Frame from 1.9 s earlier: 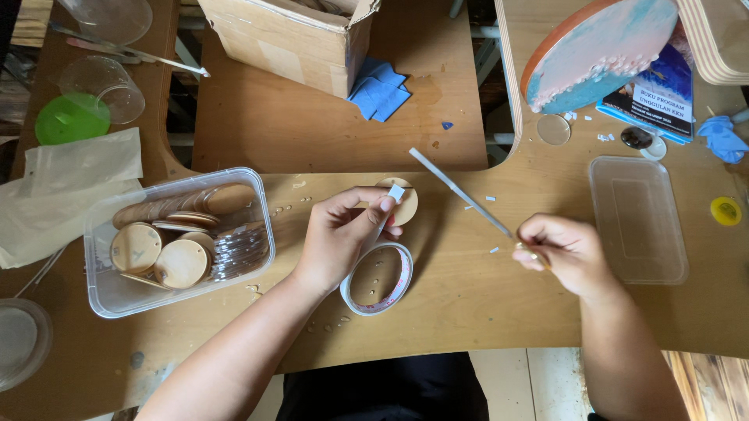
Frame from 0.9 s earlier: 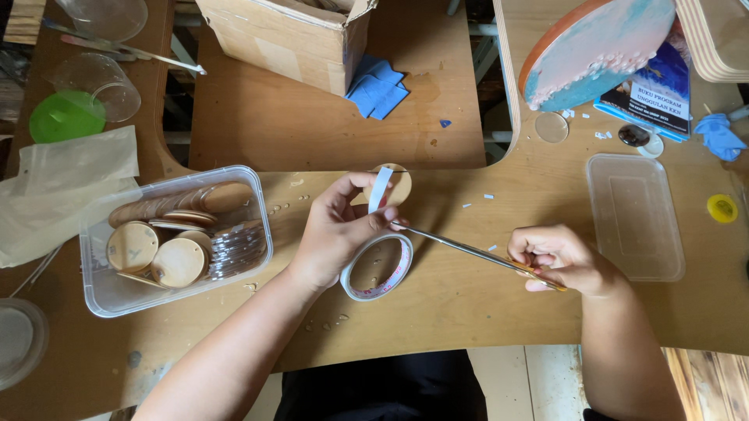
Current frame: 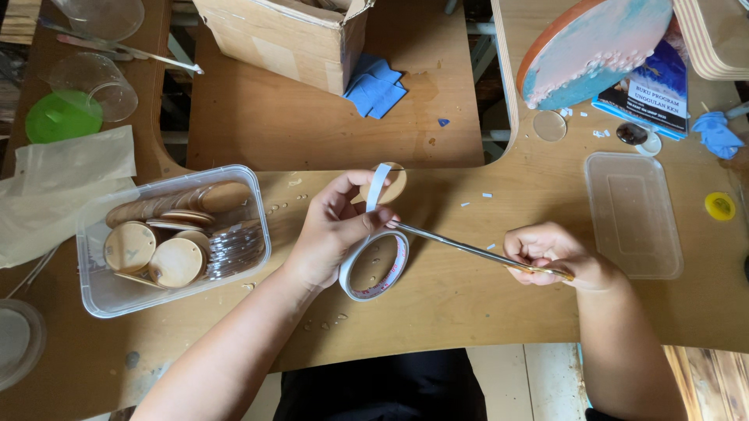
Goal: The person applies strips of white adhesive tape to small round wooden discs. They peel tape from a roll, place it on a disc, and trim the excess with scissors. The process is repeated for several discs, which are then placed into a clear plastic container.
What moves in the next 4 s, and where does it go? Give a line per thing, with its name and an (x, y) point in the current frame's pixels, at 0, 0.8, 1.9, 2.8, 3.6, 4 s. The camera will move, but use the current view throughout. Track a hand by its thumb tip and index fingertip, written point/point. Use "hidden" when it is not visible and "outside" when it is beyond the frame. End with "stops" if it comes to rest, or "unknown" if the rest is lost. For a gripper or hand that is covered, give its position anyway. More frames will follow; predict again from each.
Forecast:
steel scissors with gold handles: (480, 251) (481, 253) (424, 147) (436, 141) (441, 157) (451, 152)
round wooden disc with a dark line: (387, 184) (372, 177) (389, 177) (389, 179) (380, 175) (381, 176)
small scrap of white tape: hidden hidden (405, 201) (420, 191) (463, 194) (468, 187)
left hand: (390, 217)/(386, 188) (384, 207)/(373, 177) (393, 207)/(386, 180) (398, 212)/(390, 185) (389, 208)/(381, 182) (386, 205)/(381, 181)
right hand: (534, 281)/(528, 273) (540, 291)/(531, 276) (420, 194)/(440, 178) (422, 189)/(438, 175) (469, 194)/(472, 176) (478, 188)/(483, 172)

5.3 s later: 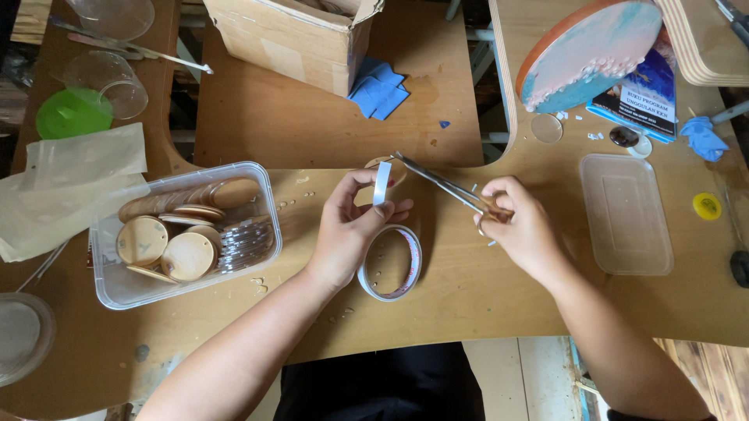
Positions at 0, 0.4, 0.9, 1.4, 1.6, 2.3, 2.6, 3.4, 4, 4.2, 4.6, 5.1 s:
steel scissors with gold handles: (454, 191) (455, 212) (457, 213) (455, 215) (452, 215) hidden hidden (399, 179) stops
roll of white tape: (390, 263) (390, 263) (392, 265) (392, 266) (392, 266) (398, 267) (400, 263) (417, 257) stops
round wooden disc with a dark line: (385, 172) (388, 170) (393, 167) (395, 167) (396, 166) (407, 173) (405, 177) (414, 192) (415, 195) stops
left hand: (390, 204)/(388, 182) (375, 188)/(395, 183) (391, 195)/(404, 190) (395, 198)/(405, 192) (395, 198)/(407, 192) (404, 205)/(413, 195) (410, 200)/(419, 188) (405, 202)/(408, 186) (409, 205)/(413, 190) (406, 203)/(412, 190) (412, 208)/(417, 193) (411, 208)/(416, 191)
right hand: (479, 222)/(484, 196) (490, 244)/(485, 219) (487, 242)/(482, 218) (480, 245)/(473, 220) (476, 244)/(470, 221) (416, 200)/(420, 189) (424, 201)/(426, 195) (429, 205)/(432, 197) (423, 200)/(431, 191) (424, 200)/(430, 194) (422, 198)/(435, 193) (423, 199)/(436, 192)

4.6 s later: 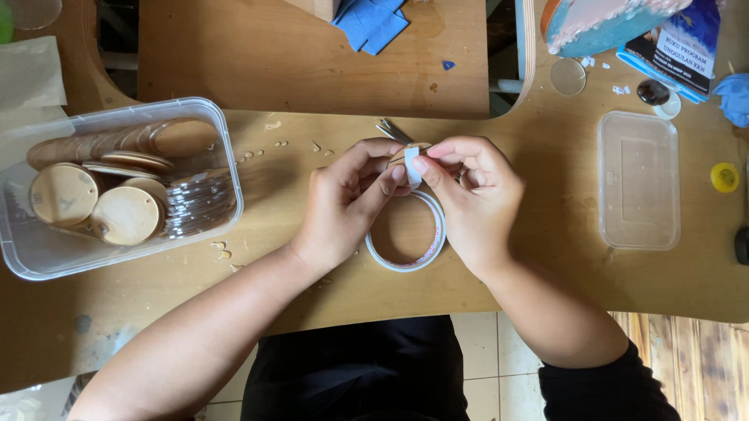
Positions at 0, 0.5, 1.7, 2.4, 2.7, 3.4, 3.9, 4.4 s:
roll of white tape: (405, 232) (404, 231) (404, 232) (401, 233) (397, 233) (395, 236) (393, 242) (396, 248)
left hand: (404, 168)/(411, 148) (402, 168)/(409, 146) (401, 171)/(411, 151) (398, 168)/(410, 148) (392, 157)/(402, 137) (407, 165)/(399, 146) (401, 168)/(395, 163) (399, 166)/(404, 173)
right hand: (416, 156)/(432, 149) (418, 156)/(434, 148) (420, 155)/(436, 148) (418, 155)/(438, 151) (428, 146)/(443, 140) (430, 150)/(430, 141) (425, 153)/(428, 144) (435, 146)/(428, 140)

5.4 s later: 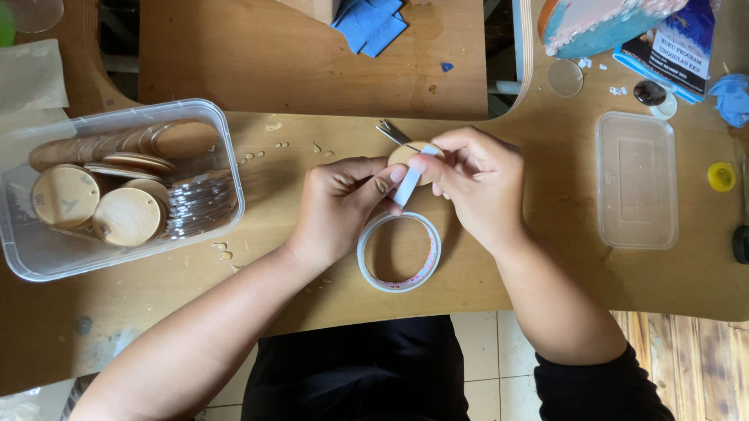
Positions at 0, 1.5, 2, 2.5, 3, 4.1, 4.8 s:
right hand: (416, 155)/(427, 151) (410, 162)/(415, 138) (423, 149)/(421, 148) (424, 147)/(423, 148) (415, 157)/(417, 147) (426, 147)/(428, 137) (404, 156)/(420, 124)

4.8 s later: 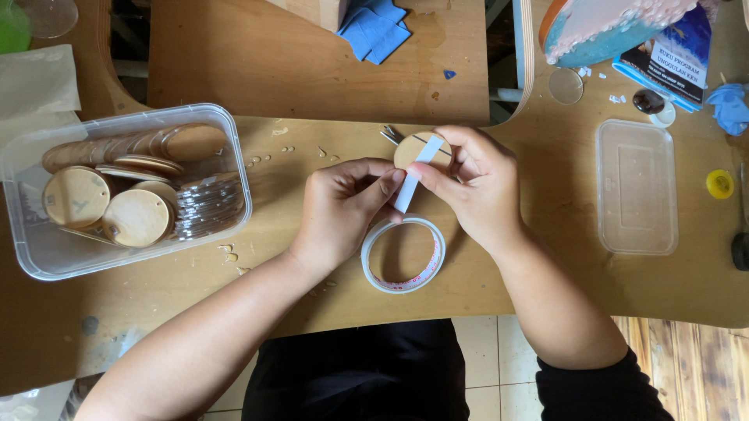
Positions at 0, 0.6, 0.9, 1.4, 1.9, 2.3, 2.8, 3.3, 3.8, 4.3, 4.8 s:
steel scissors with gold handles: (392, 134) (392, 134) (392, 134) (392, 134) (392, 134) (392, 134) (392, 134) (455, 184) (458, 186) (515, 205) (482, 219)
roll of white tape: (404, 253) (404, 256) (404, 257) (404, 255) (399, 249) (395, 253) (393, 247) stops
round wooden disc with a dark line: (423, 154) (427, 161) (426, 161) (425, 155) (429, 156) (422, 164) (410, 151) (412, 154) (411, 152) (402, 145) (403, 147)
left hand: (401, 176)/(410, 177) (403, 183)/(413, 183) (402, 183)/(412, 184) (402, 177)/(412, 179) (400, 176)/(407, 172) (405, 181)/(406, 173) (401, 174)/(398, 168) (398, 176)/(396, 169) stops
right hand: (408, 162)/(425, 130) (439, 143)/(433, 148) (440, 142)/(436, 148) (412, 160)/(421, 125) (425, 159)/(437, 140) (417, 167)/(432, 161) (470, 125)/(451, 118) (491, 222)/(496, 201) (488, 220)/(498, 213) (573, 242)/(537, 241) (539, 246)/(517, 247)

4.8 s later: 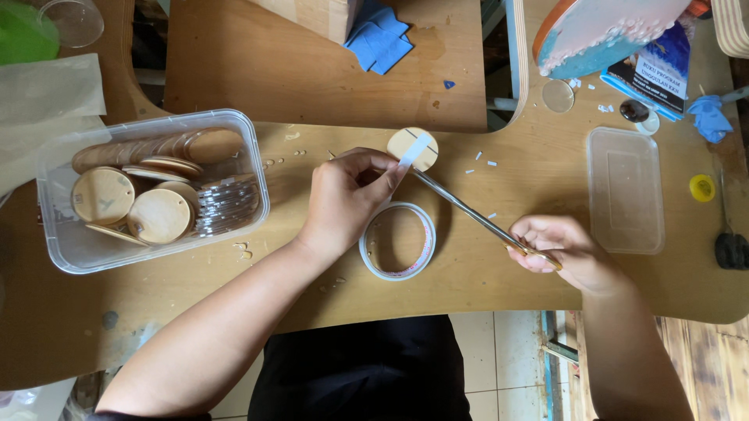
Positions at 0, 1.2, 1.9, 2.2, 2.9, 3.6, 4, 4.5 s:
steel scissors with gold handles: (482, 219) (472, 216) (471, 217) (481, 214) (474, 225) (481, 231) (463, 213) (452, 213)
right hand: (535, 244)/(514, 246) (511, 256)/(513, 254) (512, 257)/(512, 259) (529, 263)/(511, 256) (545, 265)/(492, 275) (499, 285)/(489, 265) (476, 251)/(496, 244) (485, 244)/(493, 225)

